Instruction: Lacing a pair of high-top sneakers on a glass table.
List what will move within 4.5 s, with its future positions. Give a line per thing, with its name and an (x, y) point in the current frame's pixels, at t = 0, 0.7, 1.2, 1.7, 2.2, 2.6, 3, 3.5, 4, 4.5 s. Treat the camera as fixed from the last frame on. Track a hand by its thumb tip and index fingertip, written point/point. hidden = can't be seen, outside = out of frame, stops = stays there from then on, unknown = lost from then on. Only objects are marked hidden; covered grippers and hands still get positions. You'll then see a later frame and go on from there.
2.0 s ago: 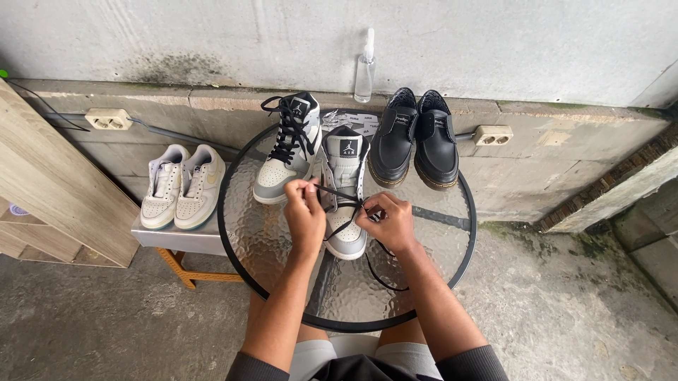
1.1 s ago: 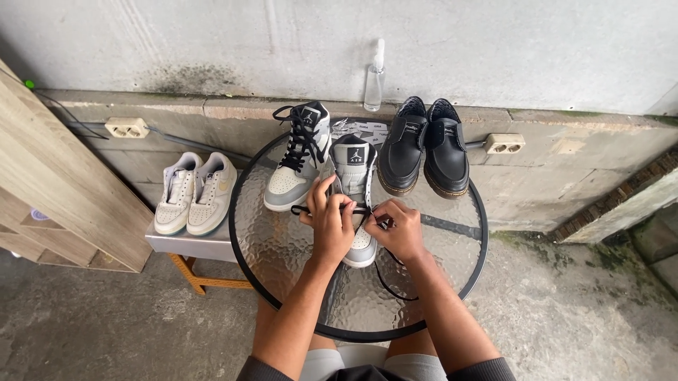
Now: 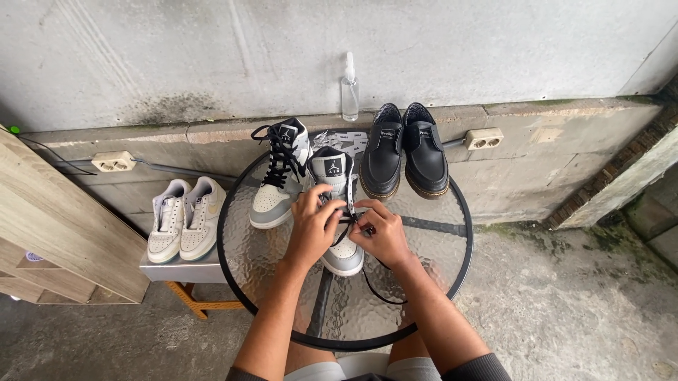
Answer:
black shoelace: (346, 221) (343, 219) (342, 218) (327, 219) (329, 218) (334, 215) (337, 217) (342, 217) stops
left hand: (338, 211)/(342, 204) (327, 205)/(326, 209) (314, 201)/(311, 203) (319, 207)/(322, 204) (323, 211)/(328, 210) (330, 220)/(330, 222) (329, 218)/(330, 220) (333, 217)/(334, 219) (340, 218)/(341, 215) (338, 212)/(342, 209)
right hand: (356, 226)/(361, 228) (357, 226)/(363, 228) (357, 227)/(362, 228) (337, 220)/(334, 218) (328, 218)/(338, 214) (333, 222)/(341, 217) (342, 213)/(340, 211) (353, 217)/(353, 215) stops

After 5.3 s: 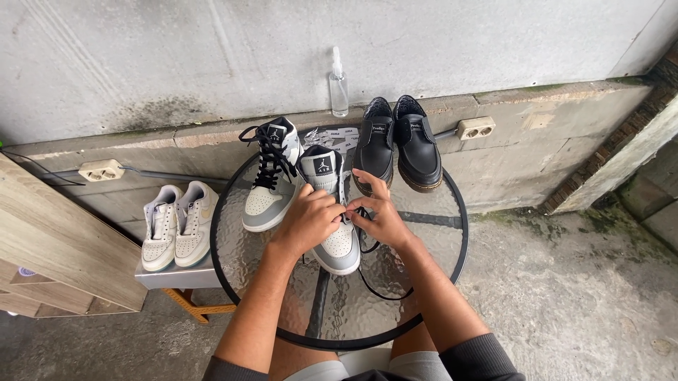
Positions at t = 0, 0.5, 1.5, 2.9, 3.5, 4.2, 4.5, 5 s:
left hand: (342, 213)/(336, 219) (342, 224)/(339, 204) (342, 218)/(347, 207) (335, 215)/(340, 213) (340, 217)/(339, 214) (338, 212)/(340, 218) (344, 214)/(343, 218) (337, 215)/(329, 222)
right hand: (347, 215)/(346, 212) (355, 214)/(356, 208) (351, 211)/(350, 208) (354, 214)/(354, 208) (349, 221)/(356, 215) (347, 222)/(355, 217) (347, 221)/(355, 217) (349, 218)/(358, 222)

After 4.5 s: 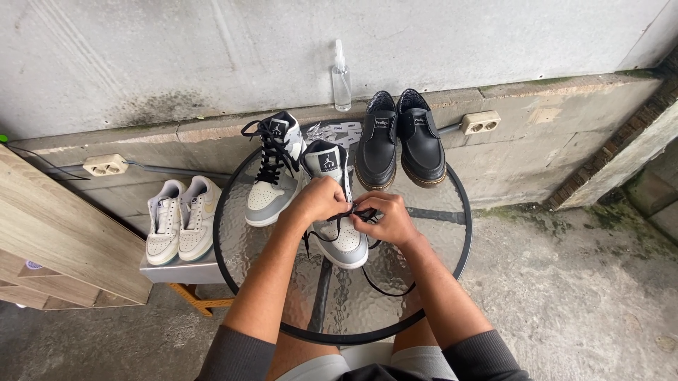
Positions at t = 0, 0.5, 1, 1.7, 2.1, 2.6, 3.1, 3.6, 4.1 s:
black shoelace: (346, 214) (349, 212) (343, 213) (359, 219) (368, 215) (358, 211) (348, 213) stops
left hand: (346, 210)/(346, 213) (339, 210)/(331, 217) (328, 211)/(319, 215) (350, 210)/(348, 213) (350, 205)/(352, 207) (348, 205)/(349, 203) (336, 206)/(339, 206) (338, 205)/(338, 209) (339, 210)/(331, 216)
right hand: (350, 217)/(358, 213) (351, 213)/(360, 218) (353, 214)/(362, 218) (359, 210)/(357, 211) (357, 209)/(357, 208) (358, 206)/(356, 202) (359, 213)/(359, 199) (359, 203)/(356, 203) (359, 205)/(355, 206)

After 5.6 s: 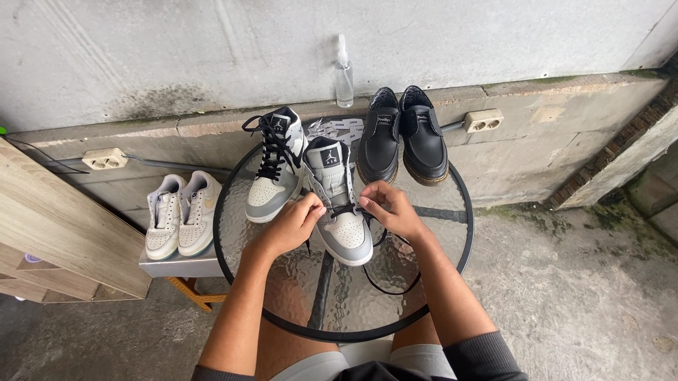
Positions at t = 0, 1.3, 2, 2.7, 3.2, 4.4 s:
left hand: (322, 209)/(319, 214) (333, 200)/(330, 208) (334, 110)/(326, 112) (332, 119)/(322, 120) (327, 201)/(325, 201) (359, 213)/(350, 205)
right hand: (361, 201)/(361, 196) (362, 205)/(362, 214) (362, 205)/(363, 214) (360, 206)/(362, 214) (361, 203)/(363, 215) (342, 193)/(351, 210)

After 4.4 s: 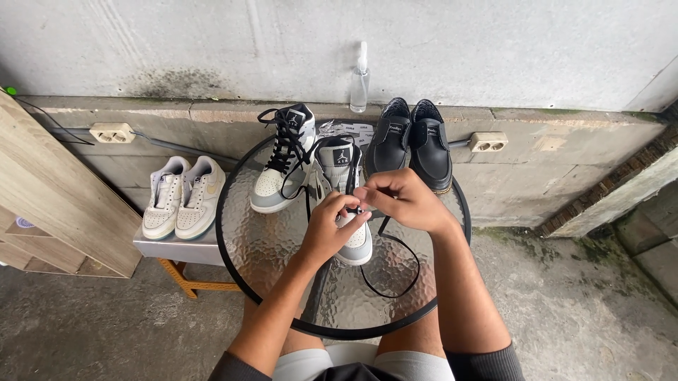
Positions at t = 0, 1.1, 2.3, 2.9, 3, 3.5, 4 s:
black shoelace: (355, 208) (344, 207) (347, 226) (340, 206) (340, 206) (341, 193) (336, 221)
left hand: (367, 215)/(359, 206) (328, 204)/(327, 204) (332, 210)/(326, 222) (343, 210)/(333, 188) (336, 202)/(334, 190) (276, 186)/(296, 194) (339, 197)/(340, 212)
right hand: (358, 192)/(365, 209) (356, 205)/(360, 224) (365, 210)/(382, 240) (344, 191)/(344, 207) (338, 190)/(337, 205) (393, 181)/(392, 201) (338, 188)/(348, 206)

